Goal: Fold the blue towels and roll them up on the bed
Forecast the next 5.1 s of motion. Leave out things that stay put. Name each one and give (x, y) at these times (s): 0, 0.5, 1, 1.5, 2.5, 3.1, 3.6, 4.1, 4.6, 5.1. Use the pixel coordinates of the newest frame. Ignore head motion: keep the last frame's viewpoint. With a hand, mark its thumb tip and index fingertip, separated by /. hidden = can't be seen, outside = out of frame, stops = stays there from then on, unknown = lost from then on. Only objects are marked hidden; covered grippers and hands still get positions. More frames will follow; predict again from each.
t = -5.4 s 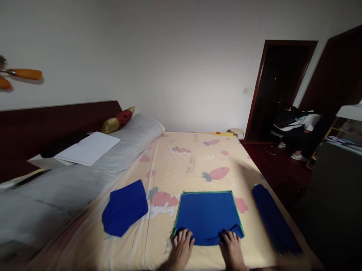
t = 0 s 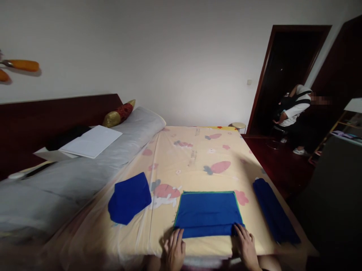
blue towel with green trim: (209, 214) (208, 211) (208, 209) (207, 208) (208, 209) (207, 209) (207, 203) stops
left hand: (179, 241)/(183, 229) (179, 229)/(184, 223) (194, 226)/(199, 216) (203, 227)/(208, 218) (185, 219)/(186, 209) (180, 233)/(188, 221) (201, 214)/(205, 208) (189, 213)/(190, 203) (182, 209)/(184, 205) (183, 222)/(188, 211)
right hand: (240, 239)/(234, 226) (236, 222)/(234, 220) (222, 223)/(219, 214) (208, 227)/(206, 218) (228, 215)/(229, 206) (235, 226)/(231, 217) (212, 217)/(209, 207) (223, 211)/(223, 203) (230, 207)/(232, 200) (230, 219)/(228, 210)

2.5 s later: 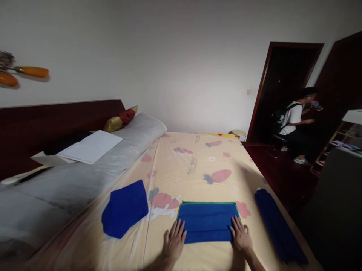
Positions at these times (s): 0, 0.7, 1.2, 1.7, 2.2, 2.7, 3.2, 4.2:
blue towel with green trim: (208, 222) (208, 222) (207, 215) (207, 217) (207, 217) (208, 216) (209, 231) (208, 235)
left hand: (184, 233)/(185, 221) (178, 249)/(187, 235) (201, 228)/(206, 220) (188, 226)/(190, 215) (181, 221)/(183, 217) (182, 237)/(187, 224) (180, 238)/(185, 233) (197, 240)/(202, 228)
right hand: (230, 229)/(231, 219) (237, 243)/(233, 232) (212, 231)/(210, 220) (225, 224)/(224, 215) (232, 221)/(234, 212) (231, 234)/(230, 224) (235, 234)/(232, 235) (214, 241)/(211, 230)

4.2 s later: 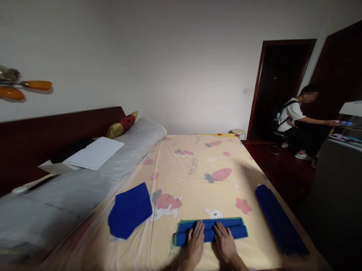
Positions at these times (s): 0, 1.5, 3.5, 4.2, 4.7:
blue towel with green trim: (210, 231) (210, 230) (223, 234) (264, 194) (260, 193)
right hand: (216, 236)/(214, 226) (219, 241)/(215, 224) (238, 219)/(232, 208) (267, 168)/(267, 162) (276, 204)/(269, 196)

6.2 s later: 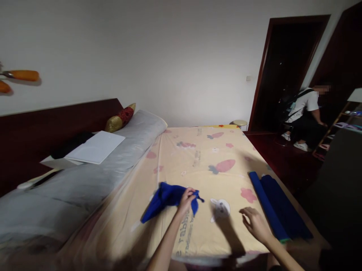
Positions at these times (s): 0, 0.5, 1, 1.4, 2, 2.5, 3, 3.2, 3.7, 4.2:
royal blue towel: (171, 197) (209, 210) (199, 217) (224, 216) (232, 218) (216, 224) (203, 177) (201, 175) (205, 201) (203, 215)
left hand: (195, 194)/(194, 192) (209, 206)/(212, 196) (236, 215)/(233, 212) (212, 220)/(212, 214) (170, 213)/(170, 207) (163, 217)/(162, 216) unknown
right hand: (244, 217)/(239, 214) (240, 198)/(233, 195) (232, 223)/(226, 209) (258, 200)/(258, 202) (309, 195)/(305, 192) (271, 197)/(269, 199) (269, 161)/(269, 161) (267, 172)/(267, 171) (266, 218)/(263, 217) (273, 229)/(268, 229)

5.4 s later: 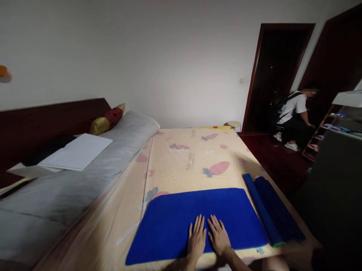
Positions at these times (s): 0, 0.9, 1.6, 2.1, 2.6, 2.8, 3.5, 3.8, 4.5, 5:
left hand: (200, 230)/(201, 217) (179, 204)/(177, 197) (157, 199)/(162, 194) unknown
right hand: (211, 230)/(209, 218) (225, 200)/(226, 192) (215, 201)/(215, 193) (216, 201)/(216, 193) (203, 205)/(202, 196) (226, 197)/(228, 189) (230, 226)/(234, 213) (245, 235)/(249, 221) (244, 240)/(245, 226) (211, 237)/(208, 225)

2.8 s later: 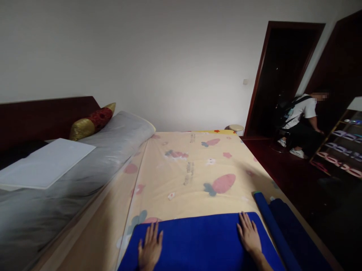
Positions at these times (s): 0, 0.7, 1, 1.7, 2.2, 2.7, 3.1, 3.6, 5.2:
royal blue towel: (200, 245) (200, 245) (200, 245) (200, 245) (200, 245) (200, 245) (200, 245) (200, 245) (203, 253)
left hand: (162, 234)/(159, 223) outside outside outside outside outside (204, 256)/(206, 238) (155, 232)/(152, 223) (204, 206)/(200, 202)
right hand: (235, 227)/(237, 215) outside/(248, 255) outside/(269, 268) outside outside outside/(265, 267) (213, 259)/(208, 243) (245, 226)/(249, 215) unknown

